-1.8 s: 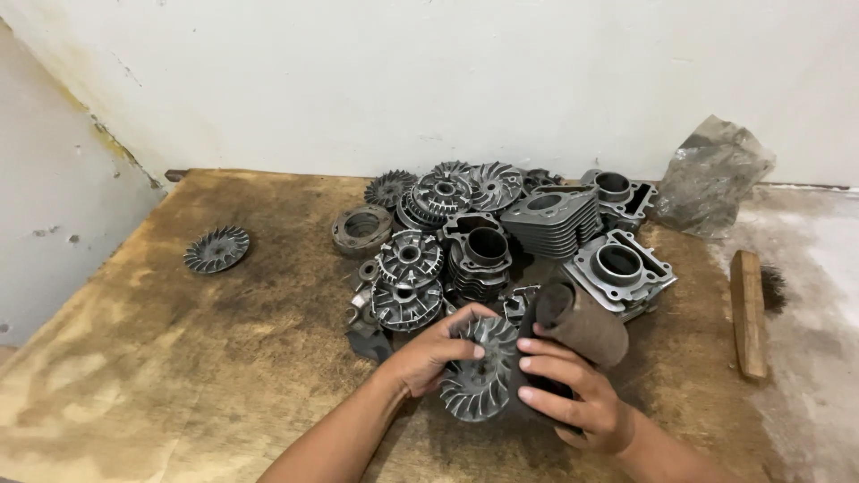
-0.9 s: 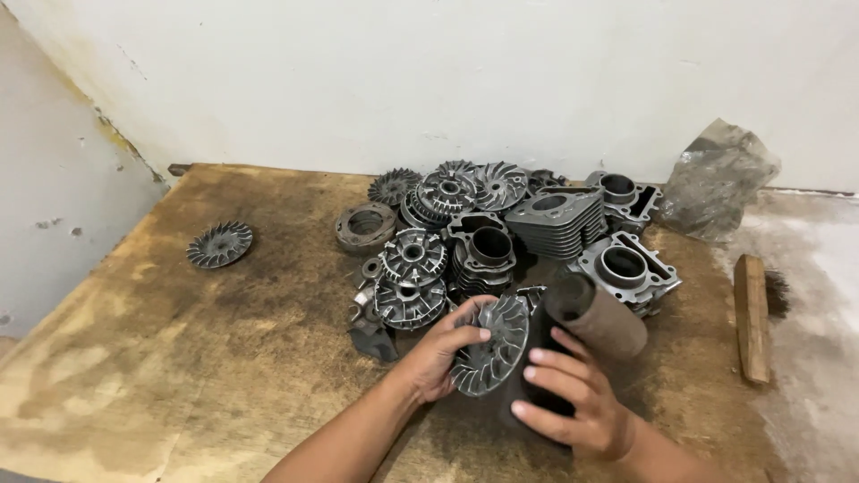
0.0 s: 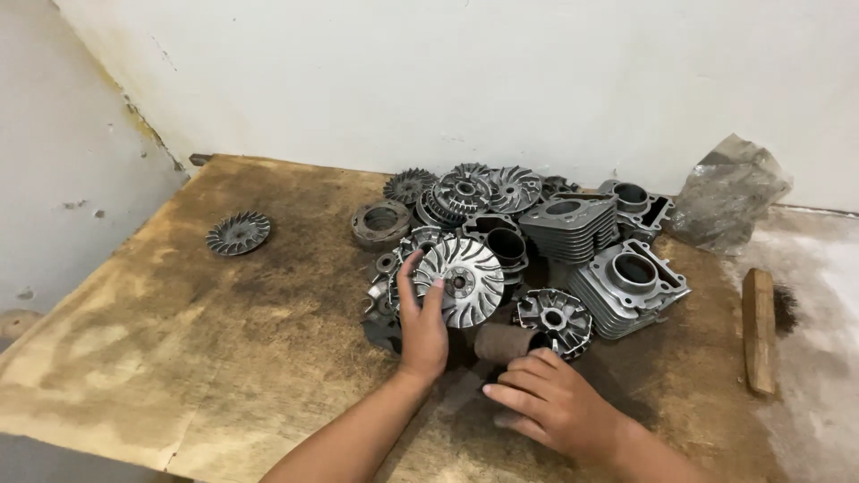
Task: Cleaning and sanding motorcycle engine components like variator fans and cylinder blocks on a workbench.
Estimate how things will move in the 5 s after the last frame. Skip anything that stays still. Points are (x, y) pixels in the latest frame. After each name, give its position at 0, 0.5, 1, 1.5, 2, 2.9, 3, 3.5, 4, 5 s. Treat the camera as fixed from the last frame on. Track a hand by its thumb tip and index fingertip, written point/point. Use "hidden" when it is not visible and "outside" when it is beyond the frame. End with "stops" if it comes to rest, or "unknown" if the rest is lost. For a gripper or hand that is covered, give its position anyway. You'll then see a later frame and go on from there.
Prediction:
finned metal variator fan: (459, 282) (471, 303) (489, 311) (411, 304) (188, 282) (146, 201) (150, 199) (162, 198) (176, 200) (180, 205)
curled brown and black sandpaper: (505, 354) (520, 370) stops
left hand: (437, 285)/(424, 252) (466, 314)/(444, 262) (483, 324)/(465, 274) (407, 324)/(398, 265) (263, 314)/(230, 267) (194, 230)/(173, 206) (196, 228)/(176, 205) (195, 223)/(179, 200) (207, 228)/(190, 208) (218, 236)/(188, 212)
right hand: (498, 421)/(487, 387) (517, 351)/(543, 300) (532, 339)/(541, 305) (483, 336)/(495, 298) (320, 306)/(328, 267) (235, 222)/(242, 199) (237, 221)/(247, 199) (245, 219)/(256, 200) (251, 223)/(263, 205) (255, 225)/(266, 212)

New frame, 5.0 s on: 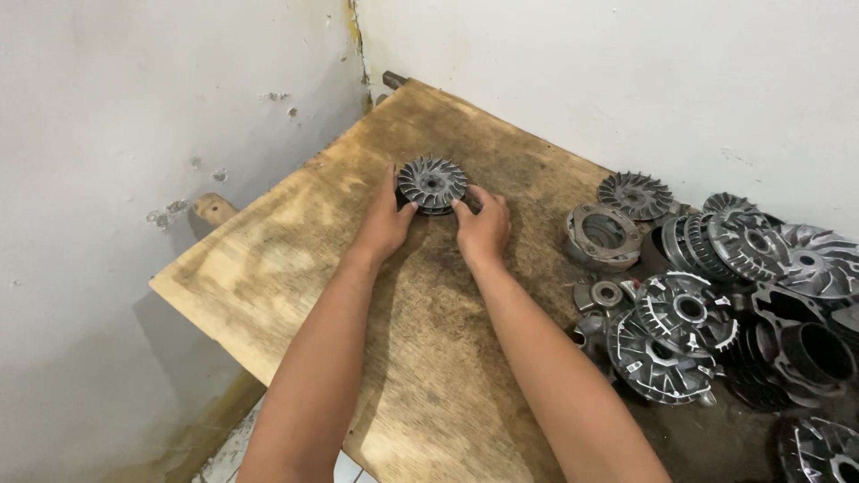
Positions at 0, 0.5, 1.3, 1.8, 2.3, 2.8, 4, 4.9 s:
finned metal variator fan: (432, 182) (433, 189) (581, 238) stops
ribbed metal variator pulley: (823, 457) (823, 457) (823, 457) (823, 457) (823, 457) (823, 457) (806, 474) (847, 428)
left hand: (419, 207)/(393, 167) (409, 211)/(391, 169) (434, 241)/(414, 188) outside outside outside outside outside
right hand: (455, 205)/(468, 193) (456, 211)/(471, 197) (755, 390)/(748, 326) outside outside outside outside outside

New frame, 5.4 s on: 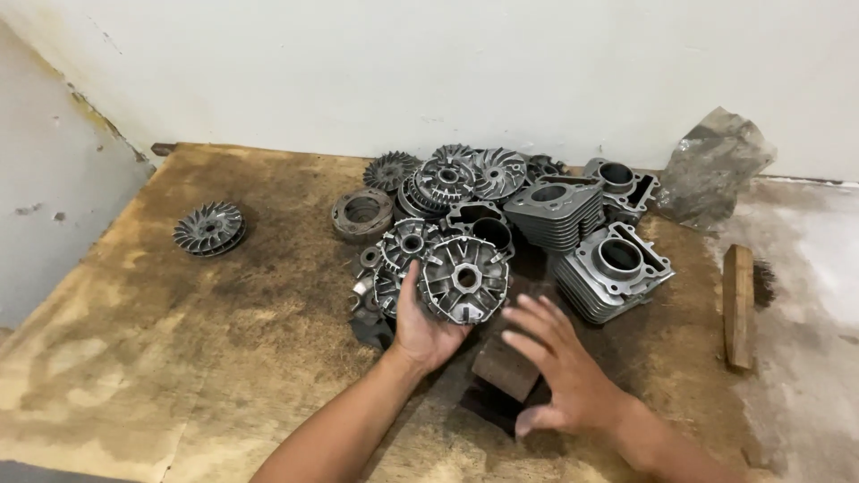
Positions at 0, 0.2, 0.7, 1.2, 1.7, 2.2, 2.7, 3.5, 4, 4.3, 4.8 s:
curled brown and black sandpaper: (503, 376) (503, 376) (498, 351) (584, 309) (577, 311) (565, 316) (575, 321) (579, 315) (559, 316) (564, 315) (571, 327)
ribbed metal variator pulley: (464, 279) (445, 271) (439, 272) (475, 304) (475, 310) (472, 314) (475, 313) (476, 306) (479, 302) stops
left hand: (412, 260)/(463, 248) (395, 255)/(450, 240) (387, 254)/(449, 234) (425, 272)/(484, 274) (425, 274)/(489, 278) (428, 279)/(483, 282) (429, 279)/(481, 281) (426, 278)/(485, 276) (424, 274)/(487, 277) (424, 275)/(492, 271) (432, 281)/(489, 277)
right hand: (514, 436)/(504, 336) (506, 480)/(465, 384) (494, 400)/(475, 366) (528, 366)/(516, 348) (528, 360)/(515, 340) (519, 378)/(508, 364) (514, 353)/(507, 348) (522, 360)/(510, 350) (511, 377)/(494, 359) (509, 378)/(494, 361) (519, 353)/(499, 351)

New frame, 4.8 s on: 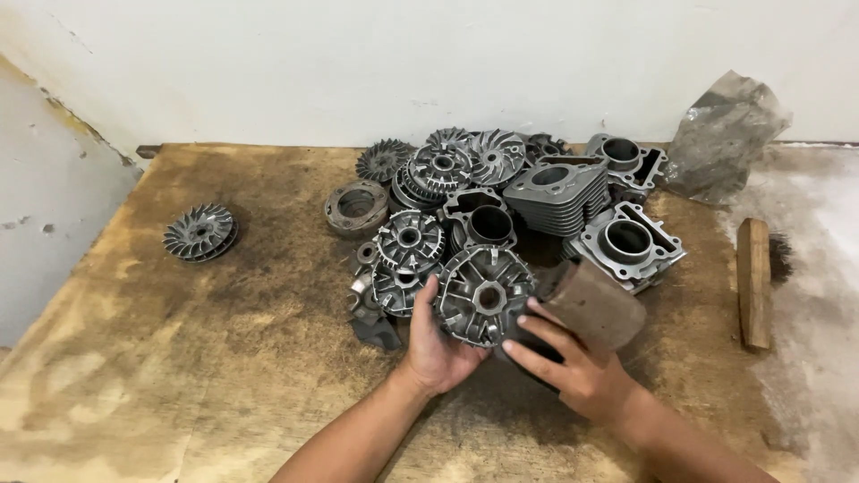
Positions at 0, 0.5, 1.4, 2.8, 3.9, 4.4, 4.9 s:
curled brown and black sandpaper: (580, 319) (583, 298) (579, 308) (551, 323) (557, 300) (558, 302) (555, 308)
right hand: (526, 347)/(504, 346) (528, 347)/(507, 334) (531, 351)/(508, 341) (523, 373)/(497, 356) (527, 366)/(510, 349) (527, 371)/(509, 350) (532, 373)/(512, 352)

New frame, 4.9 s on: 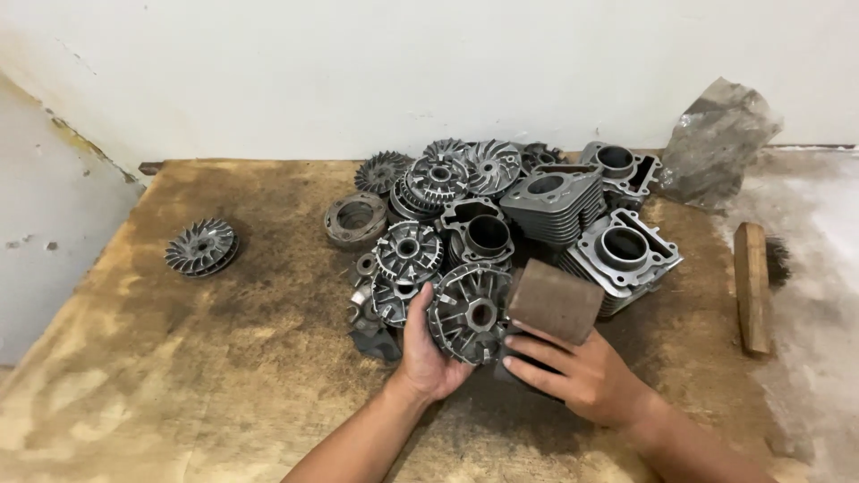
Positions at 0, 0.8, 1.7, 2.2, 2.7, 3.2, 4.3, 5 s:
curled brown and black sandpaper: (549, 317) (563, 308) (569, 300) (566, 303) (556, 307) (560, 300) (567, 297) (563, 304)
left hand: (428, 284)/(479, 284) (429, 284)/(483, 282) (432, 290)/(491, 291) (416, 282)/(485, 271) (415, 281)/(482, 268) (416, 285)/(476, 270) stops
right hand: (528, 382)/(507, 361) (535, 364)/(515, 347) (542, 341)/(514, 331) (532, 351)/(512, 339) (536, 352)/(510, 342) (525, 364)/(505, 347) stops

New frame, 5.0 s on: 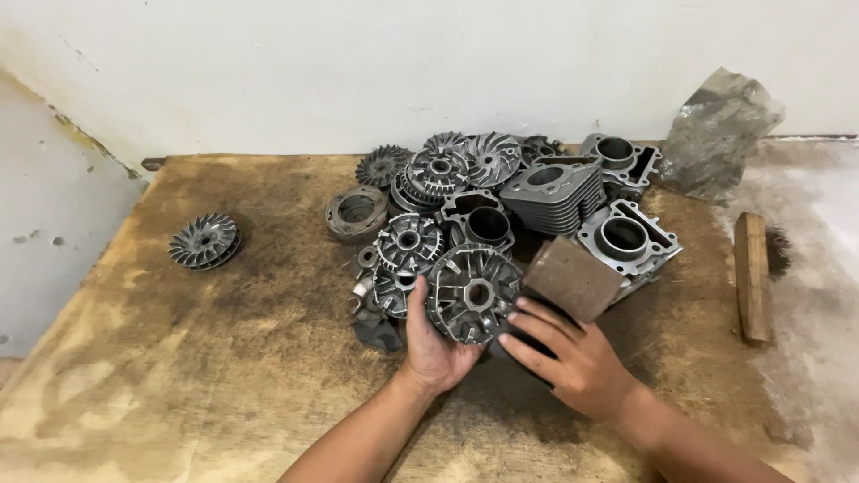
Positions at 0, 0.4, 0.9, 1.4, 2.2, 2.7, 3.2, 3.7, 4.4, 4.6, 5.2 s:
curled brown and black sandpaper: (564, 294) (554, 302) (558, 299) (545, 302) (547, 315) (571, 309) (567, 300) (557, 311) (553, 312) (568, 302) (565, 306)
left hand: (418, 275)/(476, 258) (419, 274)/(477, 262) (427, 279)/(473, 267) (423, 278)/(468, 276) (413, 274)/(465, 258) (418, 275)/(477, 263) (424, 276)/(483, 272) (421, 274)/(479, 268) (417, 276)/(477, 268) (425, 280)/(485, 272) (427, 275)/(488, 267)
right hand: (526, 351)/(504, 336) (527, 368)/(499, 345) (533, 349)/(504, 328) (523, 372)/(490, 355) (512, 383)/(485, 361) (534, 347)/(499, 340) (534, 356)/(498, 348) (522, 370)/(493, 358) (522, 384)/(492, 366) (537, 360)/(504, 339) (546, 351)/(506, 336)

